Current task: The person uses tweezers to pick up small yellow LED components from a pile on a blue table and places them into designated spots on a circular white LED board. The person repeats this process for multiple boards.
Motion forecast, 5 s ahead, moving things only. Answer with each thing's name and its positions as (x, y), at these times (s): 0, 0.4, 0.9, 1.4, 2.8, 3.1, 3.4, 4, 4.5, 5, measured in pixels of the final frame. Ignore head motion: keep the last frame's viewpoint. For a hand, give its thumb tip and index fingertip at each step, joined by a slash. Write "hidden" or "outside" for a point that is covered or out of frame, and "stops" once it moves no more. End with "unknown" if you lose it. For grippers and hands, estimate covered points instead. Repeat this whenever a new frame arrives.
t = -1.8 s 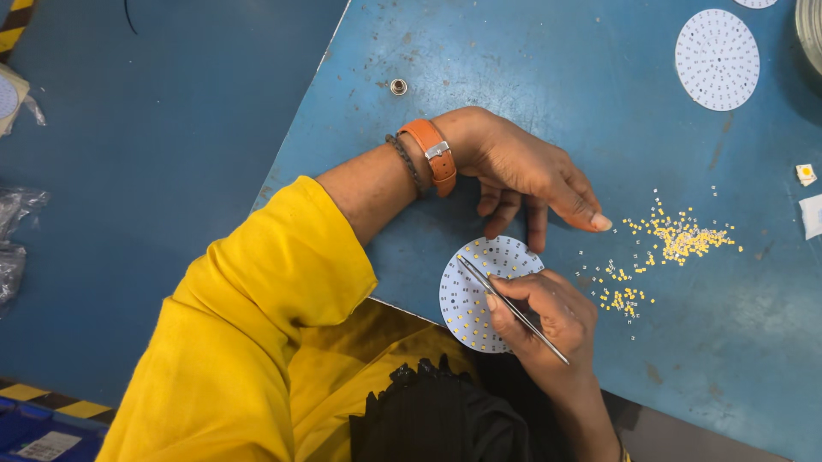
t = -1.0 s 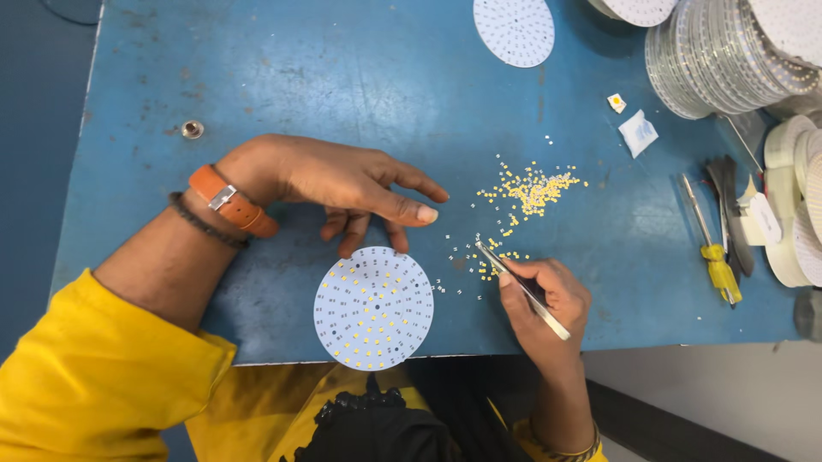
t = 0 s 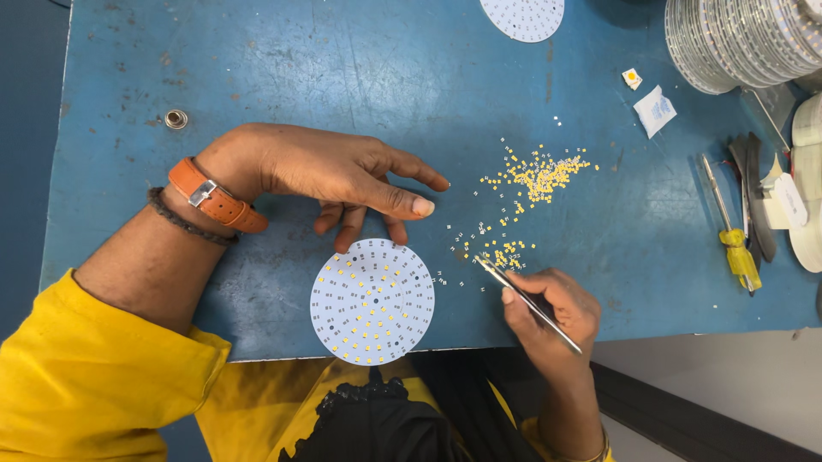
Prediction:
metal tweezers: (529, 305) (518, 304) (515, 317) (463, 334) (529, 300) (541, 299) (526, 306) (471, 313) (453, 381) (461, 386)
left hand: (431, 216)/(440, 181) (424, 214)/(440, 182) (422, 217)/(438, 184) (416, 222)/(426, 187) (435, 215)/(455, 182) (436, 216)/(459, 181) (428, 215)/(450, 184) (421, 218)/(431, 185) stops
right hand: (503, 285)/(512, 273) (493, 289)/(506, 273) (487, 303)/(489, 288) (439, 336)/(438, 314) (507, 293)/(516, 272) (514, 287)/(524, 270) (502, 301)/(502, 283) (450, 325)/(443, 301) (430, 363)/(440, 354) (439, 371)/(447, 354)

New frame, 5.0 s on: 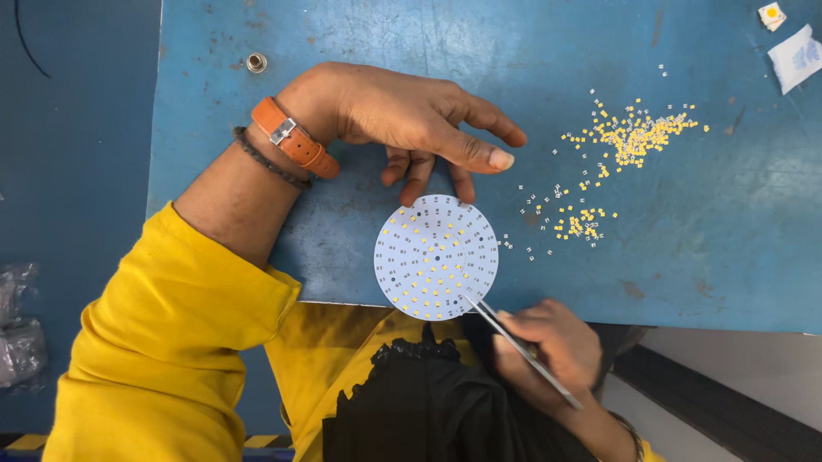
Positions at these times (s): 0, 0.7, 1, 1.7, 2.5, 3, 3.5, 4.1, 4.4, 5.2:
metal tweezers: (523, 352) (578, 258) (621, 292) (672, 303) (737, 61) (675, 123) (572, 151) (717, 162) outside (594, 310)
round white LED board with yellow LEDs: (437, 258) (418, 212) (416, 190) (416, 190) (416, 190) (416, 190) (416, 190) (458, 240) (529, 264) (468, 188)
pile of small yellow LEDs: (636, 136) (636, 136) (636, 136) (636, 136) (609, 122) (587, 145) (583, 147) (602, 119) (610, 107) (610, 107)
left hand: (502, 168)/(511, 137) (420, 58)/(431, 65) outside (461, 10)/(454, 51) (461, 35)/(439, 47) (463, 20)/(446, 44) (405, 49)/(396, 18) (264, 310)/(257, 196) (384, 248)/(326, 125) (514, 29)/(519, 49)
right hand: (500, 334)/(511, 318) (610, 271)/(585, 289) (607, 289)/(576, 290) (663, 281)/(615, 271) outside (696, 73)/(629, 66) (560, 118)/(548, 81) (706, 133)/(652, 108) outside (582, 307)/(578, 281)

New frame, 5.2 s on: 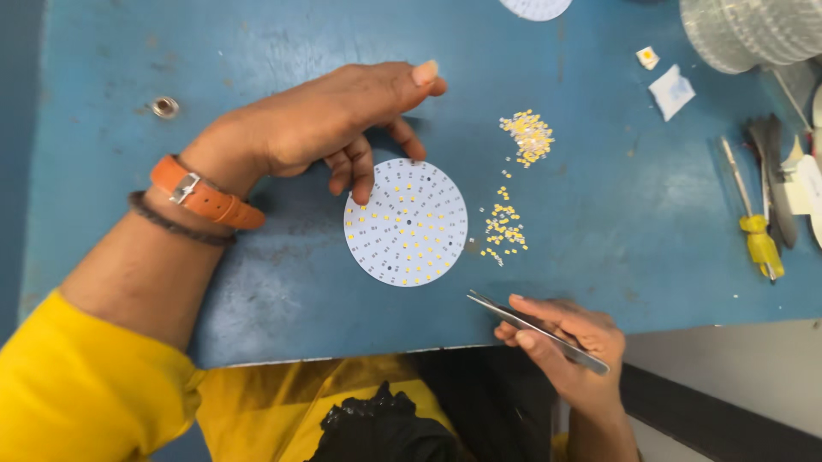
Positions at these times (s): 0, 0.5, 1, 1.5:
metal tweezers: (538, 331) (547, 314) (534, 302) (507, 324)
round white LED board with yellow LEDs: (406, 222) (398, 238) stops
left hand: (428, 73)/(439, 90) (425, 86)/(443, 114) (415, 80)/(431, 112) (410, 100)/(407, 139)
right hand: (526, 330)/(521, 304) (518, 296)/(524, 287) (513, 286)/(522, 275) (479, 315)/(488, 299)

